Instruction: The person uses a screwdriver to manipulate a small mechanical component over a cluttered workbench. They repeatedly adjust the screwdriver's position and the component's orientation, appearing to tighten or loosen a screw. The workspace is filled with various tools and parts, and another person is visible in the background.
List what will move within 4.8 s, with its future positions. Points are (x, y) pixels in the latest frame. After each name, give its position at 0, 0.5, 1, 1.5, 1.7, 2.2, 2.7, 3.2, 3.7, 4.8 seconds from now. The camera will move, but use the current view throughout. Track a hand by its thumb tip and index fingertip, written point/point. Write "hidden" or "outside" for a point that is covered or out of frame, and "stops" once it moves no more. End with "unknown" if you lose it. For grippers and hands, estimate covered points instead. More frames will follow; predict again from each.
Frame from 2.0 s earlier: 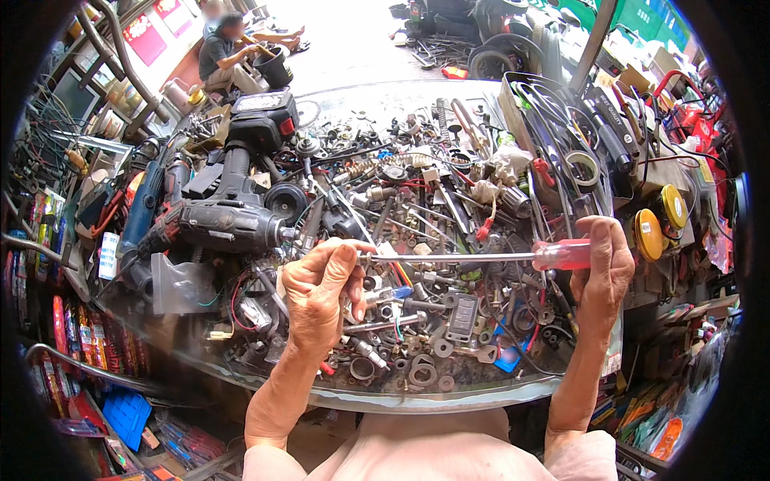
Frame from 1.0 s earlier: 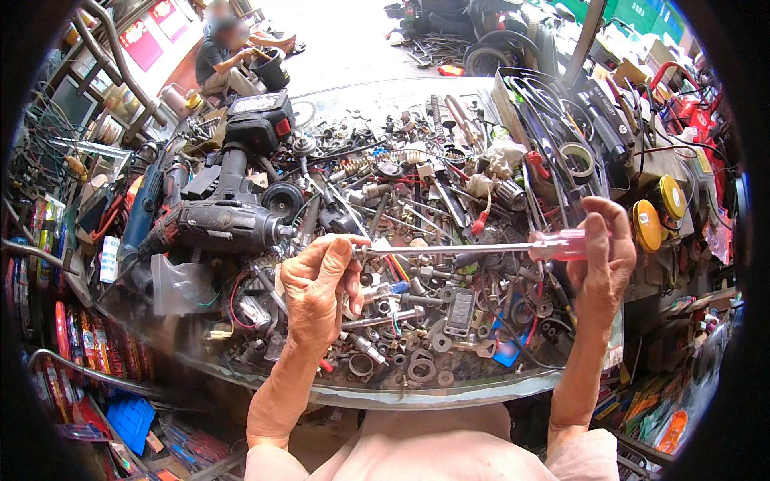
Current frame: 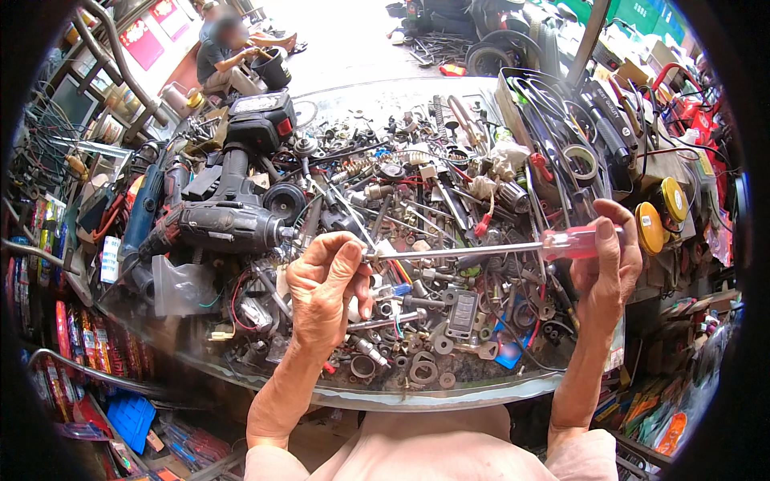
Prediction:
right hand: (606, 223)/(598, 207) (608, 224)/(598, 208) (611, 220)/(596, 209) (605, 224)/(592, 207) (601, 219)/(584, 219) (599, 220)/(583, 215) (599, 227)/(587, 213) (612, 219)/(592, 219) (611, 220)/(596, 215) (624, 217)/(604, 204)

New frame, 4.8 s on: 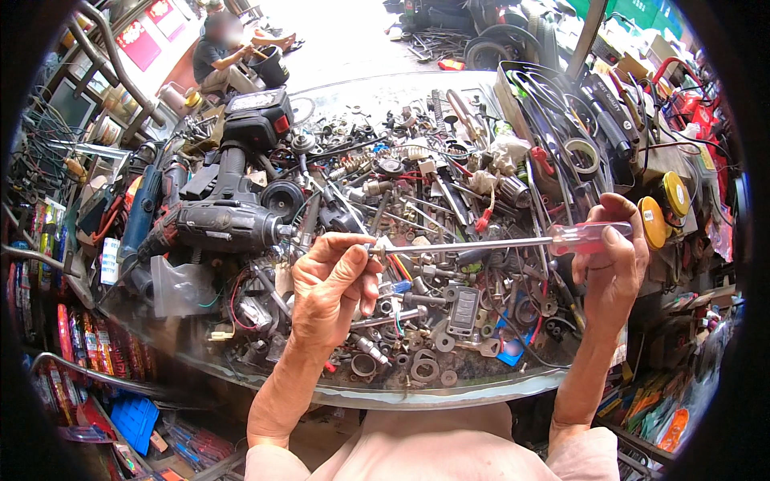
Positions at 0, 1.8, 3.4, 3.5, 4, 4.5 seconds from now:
left hand: (352, 249)/(366, 240) (341, 243)/(355, 234) stops
right hand: (629, 212)/(607, 199) (617, 213)/(600, 198) (618, 211)/(594, 210) (614, 217)/(593, 209) (617, 216)/(597, 208) (616, 221)/(603, 201)

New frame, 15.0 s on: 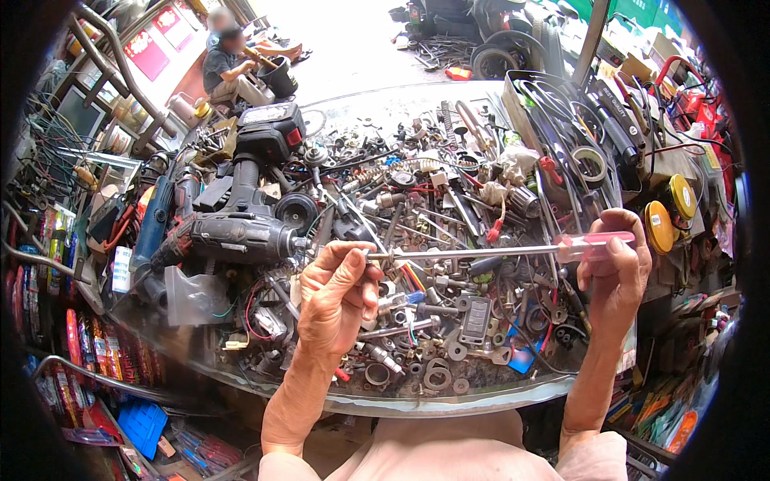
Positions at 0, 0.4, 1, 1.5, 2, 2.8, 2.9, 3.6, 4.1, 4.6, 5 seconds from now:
red-handled screwdriver: (515, 251) (514, 249) (519, 254) (520, 254) (519, 255) (519, 254) (514, 254) (515, 248) (522, 253) (507, 212) (468, 233)
left hand: (350, 255)/(365, 247) (350, 255)/(364, 246) (355, 257)/(370, 248) (353, 255)/(368, 246) (350, 254)/(366, 245) (350, 253)/(367, 247) (349, 254)/(364, 246) (346, 254)/(362, 245) (357, 257)/(371, 247) (366, 261)/(372, 240) (376, 267)/(376, 247)
right hand: (621, 228)/(610, 215) (624, 220)/(610, 212) (637, 219)/(617, 214) (638, 236)/(617, 219) (632, 230)/(613, 220) (630, 230)/(613, 216) (630, 227)/(609, 225) (625, 227)/(611, 214) (637, 219)/(616, 223) (585, 234)/(585, 235) (514, 269)/(533, 262)

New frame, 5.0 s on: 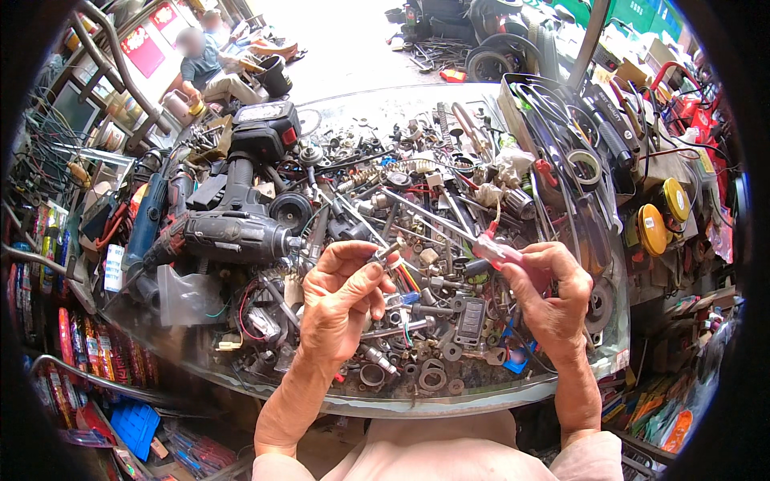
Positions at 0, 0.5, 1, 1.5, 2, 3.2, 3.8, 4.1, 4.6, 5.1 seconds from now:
red-handled screwdriver: (463, 234) (427, 267) stops
small metal screw with nut: (389, 250) (463, 315) (457, 319) (449, 320) (447, 317) (459, 323) (465, 326) stops
left hand: (372, 268)/(372, 247) (442, 329)/(446, 310) (442, 330)/(438, 312) (433, 319)/(436, 307) (443, 320)/(434, 281) (450, 336)/(454, 317) (452, 338)/(458, 317) (451, 339)/(457, 318) (450, 338)/(457, 318) (447, 338)/(453, 323)
right hand: (509, 270)/(529, 264) (477, 312)/(492, 294) (469, 326)/(474, 312) (467, 325)/(471, 317) (466, 322)/(470, 311) (472, 321)/(475, 311) (463, 332)/(475, 318) (470, 328)/(474, 317) (470, 327)/(475, 317) (466, 344)/(467, 313)

